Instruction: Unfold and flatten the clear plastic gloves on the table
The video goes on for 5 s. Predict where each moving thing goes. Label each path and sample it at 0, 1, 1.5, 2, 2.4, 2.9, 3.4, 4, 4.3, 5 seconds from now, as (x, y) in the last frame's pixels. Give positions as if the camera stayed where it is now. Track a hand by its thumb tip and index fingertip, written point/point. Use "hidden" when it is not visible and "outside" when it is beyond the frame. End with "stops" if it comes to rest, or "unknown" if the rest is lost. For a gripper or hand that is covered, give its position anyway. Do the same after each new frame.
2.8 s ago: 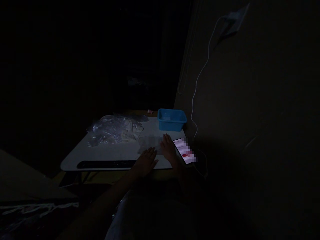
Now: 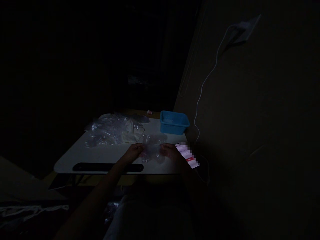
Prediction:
left hand: (146, 147)/(146, 149) (145, 149)/(144, 150) (143, 146)/(145, 145) (145, 155)/(147, 146) (145, 157)/(147, 149) (145, 159)/(146, 149) (147, 159)/(147, 149) stops
right hand: (162, 146)/(161, 146) (163, 148)/(162, 147) (164, 146)/(162, 143) (167, 146)/(165, 141) (160, 151)/(160, 141) (145, 159)/(145, 150) (157, 153)/(157, 146) (144, 158)/(145, 148) (151, 155)/(151, 148) (159, 150)/(163, 144)

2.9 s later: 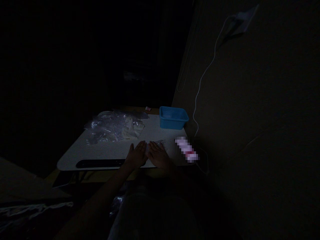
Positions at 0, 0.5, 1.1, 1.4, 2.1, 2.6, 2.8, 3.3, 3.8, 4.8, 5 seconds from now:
right hand: (146, 154)/(146, 145) (158, 148)/(158, 141) (146, 152)/(146, 143) (152, 150)/(152, 143) (160, 145)/(163, 139) (151, 149)/(153, 140) (145, 153)/(145, 144) (159, 146)/(159, 140) (164, 143)/(167, 137) (157, 147)/(157, 141) (161, 145)/(164, 139)

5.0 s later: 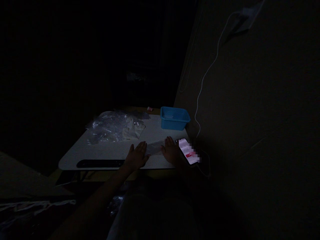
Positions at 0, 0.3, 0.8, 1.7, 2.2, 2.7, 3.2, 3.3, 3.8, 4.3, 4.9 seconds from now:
clear plastic glove: (154, 148) (155, 148) (155, 150) (149, 144) (152, 143) (151, 145) (151, 143) (149, 147) (150, 144) stops
left hand: (149, 154)/(147, 144) (149, 154)/(148, 143) (149, 155)/(147, 140) (135, 143)/(136, 137) (144, 154)/(146, 144) (147, 152)/(146, 143) stops
right hand: (162, 146)/(165, 140) (159, 146)/(157, 137) (155, 149)/(154, 147) (155, 145)/(154, 144) (143, 154)/(142, 144) (155, 146)/(156, 139) (147, 151)/(146, 143) (150, 149)/(149, 142) (149, 150)/(148, 142) (154, 145)/(155, 139) (147, 153)/(146, 145)

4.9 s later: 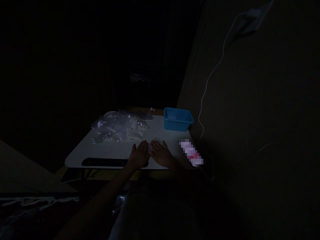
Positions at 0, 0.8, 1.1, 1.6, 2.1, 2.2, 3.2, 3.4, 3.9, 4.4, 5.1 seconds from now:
right hand: (149, 153)/(148, 145) (149, 153)/(149, 144) (157, 146)/(157, 139) (148, 152)/(148, 143) (158, 144)/(159, 138) (162, 142)/(164, 137) (157, 144)/(158, 138) (159, 143)/(160, 137) (150, 150)/(149, 142) (158, 145)/(159, 138) (156, 146)/(155, 140)

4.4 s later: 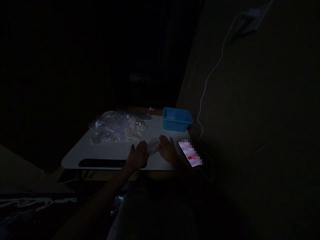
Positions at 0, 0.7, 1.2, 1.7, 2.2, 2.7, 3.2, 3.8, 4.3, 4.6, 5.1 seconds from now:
clear plastic glove: (153, 146) (151, 147) (152, 146) (148, 148) (151, 150) (153, 154) (153, 151) stops
right hand: (157, 145)/(158, 138) (155, 147)/(154, 140) (158, 149)/(156, 146) (159, 149)/(156, 147) (147, 175)/(145, 161) (155, 169)/(152, 168) (154, 162)/(151, 156) (160, 156)/(156, 154) (159, 151)/(157, 146) (159, 150)/(156, 147) (164, 150)/(161, 144)

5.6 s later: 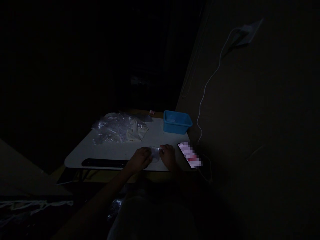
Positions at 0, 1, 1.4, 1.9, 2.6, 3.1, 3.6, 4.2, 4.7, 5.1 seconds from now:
right hand: (161, 150)/(159, 147) (148, 156)/(150, 147) (149, 155)/(150, 146) (149, 155)/(150, 147) stops

